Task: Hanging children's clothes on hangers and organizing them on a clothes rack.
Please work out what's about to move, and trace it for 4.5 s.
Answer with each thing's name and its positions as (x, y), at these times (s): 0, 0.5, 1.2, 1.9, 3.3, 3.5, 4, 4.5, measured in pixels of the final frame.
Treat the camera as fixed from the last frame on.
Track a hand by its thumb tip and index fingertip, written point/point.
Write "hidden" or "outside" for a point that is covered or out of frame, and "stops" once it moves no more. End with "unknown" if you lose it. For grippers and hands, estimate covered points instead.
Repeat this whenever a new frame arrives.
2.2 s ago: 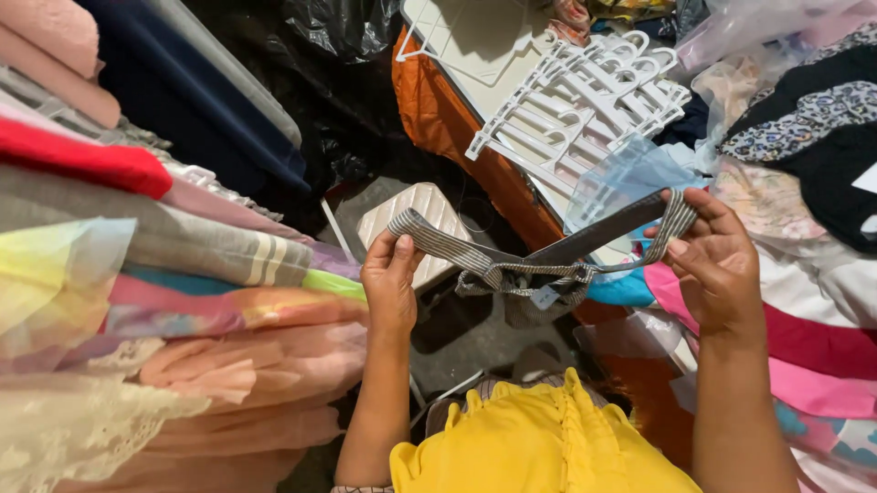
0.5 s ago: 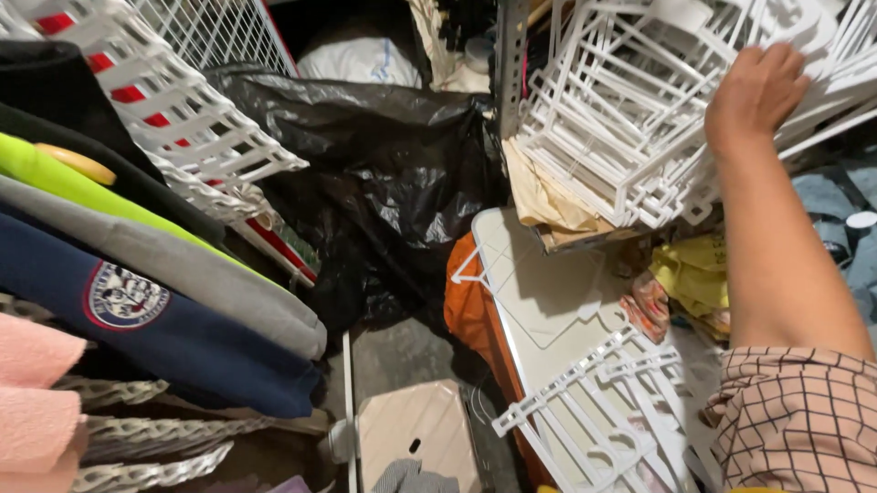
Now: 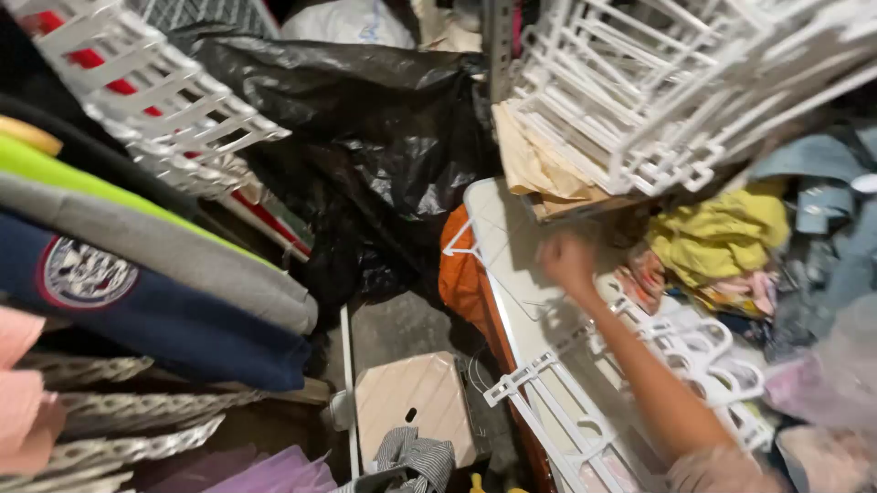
grey striped children's garment with straps: hidden (410, 475) (399, 492) outside outside outside outside outside
white plastic frame hanger: (528, 267) (533, 250) (513, 389) outside outside outside outside outside
right hand: (550, 242)/(557, 247) (560, 279)/(579, 271) (620, 379)/(621, 370) outside outside outside outside outside

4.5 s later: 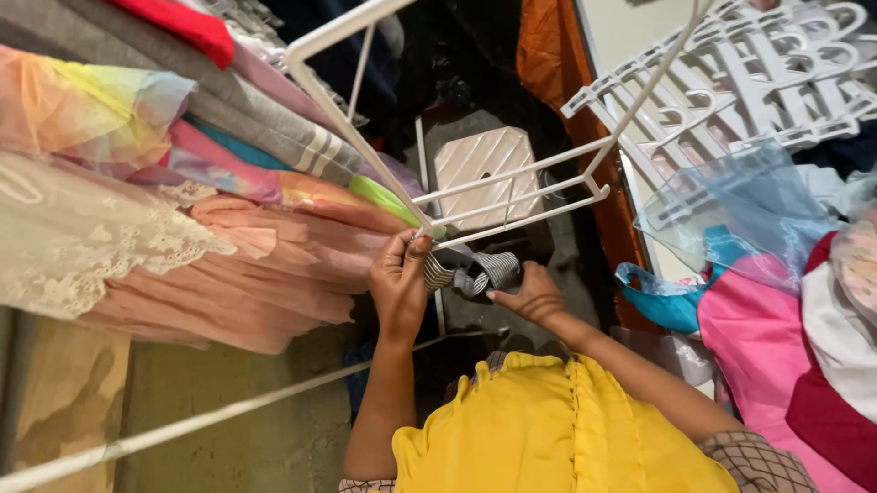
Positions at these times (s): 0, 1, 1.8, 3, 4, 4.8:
grey striped children's garment with straps: (473, 271) (507, 276) (538, 232) (528, 257) (544, 236) (526, 225)
white plastic frame hanger: (493, 96) (516, 154) (558, 87) (688, 193) (759, 181) (670, 241)
left hand: (424, 238)/(429, 236) (434, 261)/(439, 259) (462, 200)/(462, 178) (482, 209)/(480, 185) (522, 188)/(509, 143) (456, 102)/(450, 50)
right hand: (493, 295)/(527, 263) (595, 231)/(591, 205) (634, 186)/(634, 176) (824, 241)/(802, 247) (822, 303)/(803, 282) (768, 309)/(754, 299)

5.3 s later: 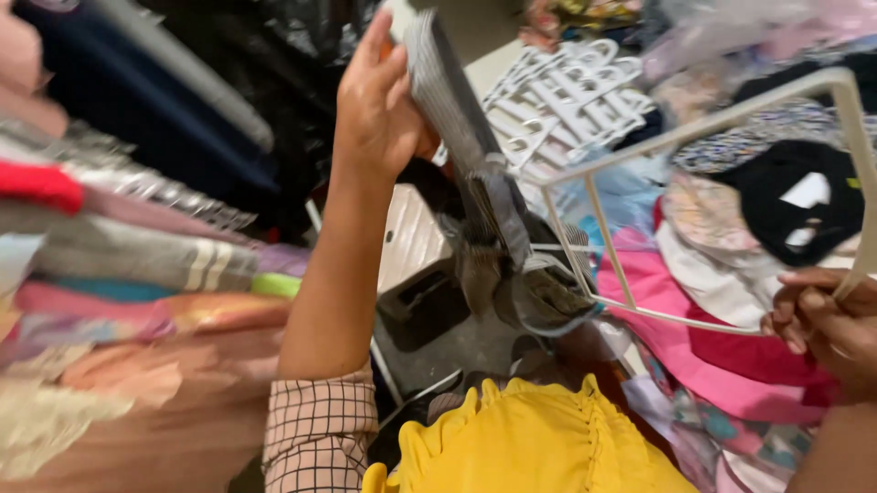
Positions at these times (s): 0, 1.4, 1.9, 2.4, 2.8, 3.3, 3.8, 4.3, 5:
grey striped children's garment with straps: (500, 226) (585, 262) (572, 270) (566, 264) (575, 263) (577, 261) (567, 245) (568, 246) (576, 252)
white plastic frame hanger: (706, 212) (732, 295) (753, 312) (738, 306) (745, 310) (761, 286) (730, 335) (709, 339) (742, 368)
left hand: (403, 46)/(398, 2) (609, 238)/(599, 210) (590, 219)/(604, 220) (620, 185)/(615, 209) (624, 171)/(618, 201) (630, 187)/(623, 207) (630, 197)/(626, 210) (605, 203)/(616, 188) (594, 221)/(596, 204)
right hand: (810, 298)/(793, 290) (790, 386)/(786, 366) (846, 426)/(834, 407) (813, 413)/(795, 405) (846, 424)/(820, 401) (859, 377)/(844, 369) (644, 268)/(654, 252) (623, 287)/(621, 282) (651, 296)/(651, 292)

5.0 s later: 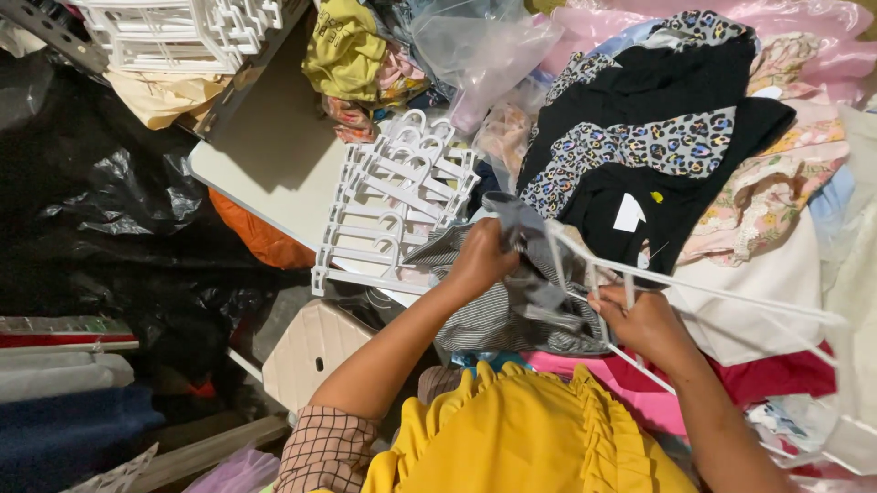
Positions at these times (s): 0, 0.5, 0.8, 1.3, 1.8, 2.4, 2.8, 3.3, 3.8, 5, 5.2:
grey striped children's garment with straps: (510, 290) (508, 292) (502, 282) (508, 218) (534, 217) (520, 222) (535, 214) (546, 251) (521, 309) (507, 317) (526, 315)
white plastic frame hanger: (706, 342) (678, 332) (677, 316) (675, 305) (698, 307) (687, 293) (693, 284) (674, 275) (634, 309) (592, 310) (587, 284)
left hand: (511, 252)/(505, 236) (512, 221)/(500, 219) (546, 227)/(537, 213) (588, 222)/(590, 191) (514, 182)/(471, 152) (547, 320)/(538, 308) (541, 331)/(541, 312) (600, 377)/(592, 358) (550, 265)/(532, 228) (536, 252)/(551, 237) (530, 241)/(540, 223)
right hand: (595, 304)/(595, 295) (575, 299)/(575, 295) (573, 293)/(571, 291) (565, 264)/(565, 263) (568, 248)/(567, 262) (572, 235)/(565, 238) (601, 222)/(595, 212) (588, 254)/(583, 240) (539, 285)/(537, 271) (525, 264)/(525, 241) (526, 268)/(524, 253)

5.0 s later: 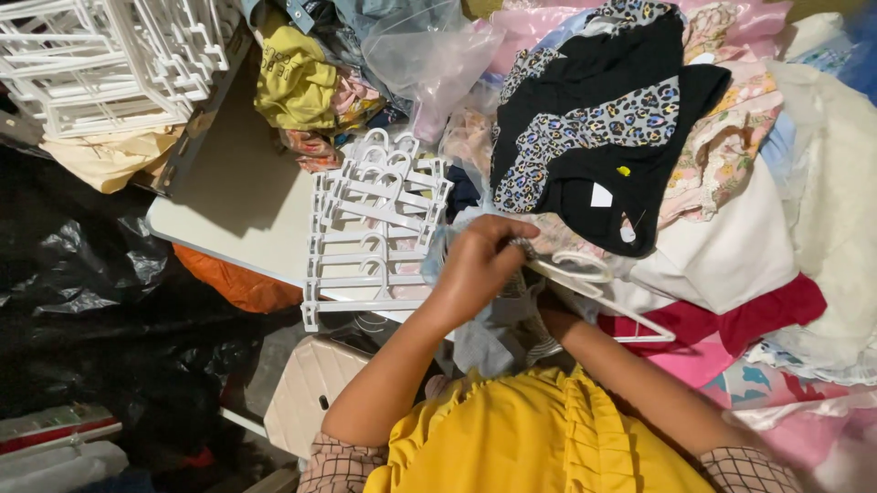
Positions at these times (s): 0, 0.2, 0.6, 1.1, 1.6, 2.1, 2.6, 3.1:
grey striped children's garment with straps: (496, 315) (513, 309) (530, 306) (540, 309) (549, 311) (561, 267) (580, 240) (548, 269)
white plastic frame hanger: (575, 294) (566, 269) (546, 266) (535, 269) (543, 257) (537, 213) (584, 168) (551, 198)
left hand: (510, 244)/(522, 227) (501, 233)/(508, 215) (479, 231)/(481, 219) (449, 253)/(471, 236) (470, 248)/(498, 232) (443, 197)/(449, 175) (426, 238)/(424, 231) (411, 322)/(407, 315)
right hand: (506, 262)/(504, 240) (508, 265)/(504, 252) (528, 297)/(532, 302) (614, 302)/(633, 286) (590, 262)/(611, 269) (637, 216)/(648, 195) (693, 180)/(692, 145) (644, 181)/(632, 160)

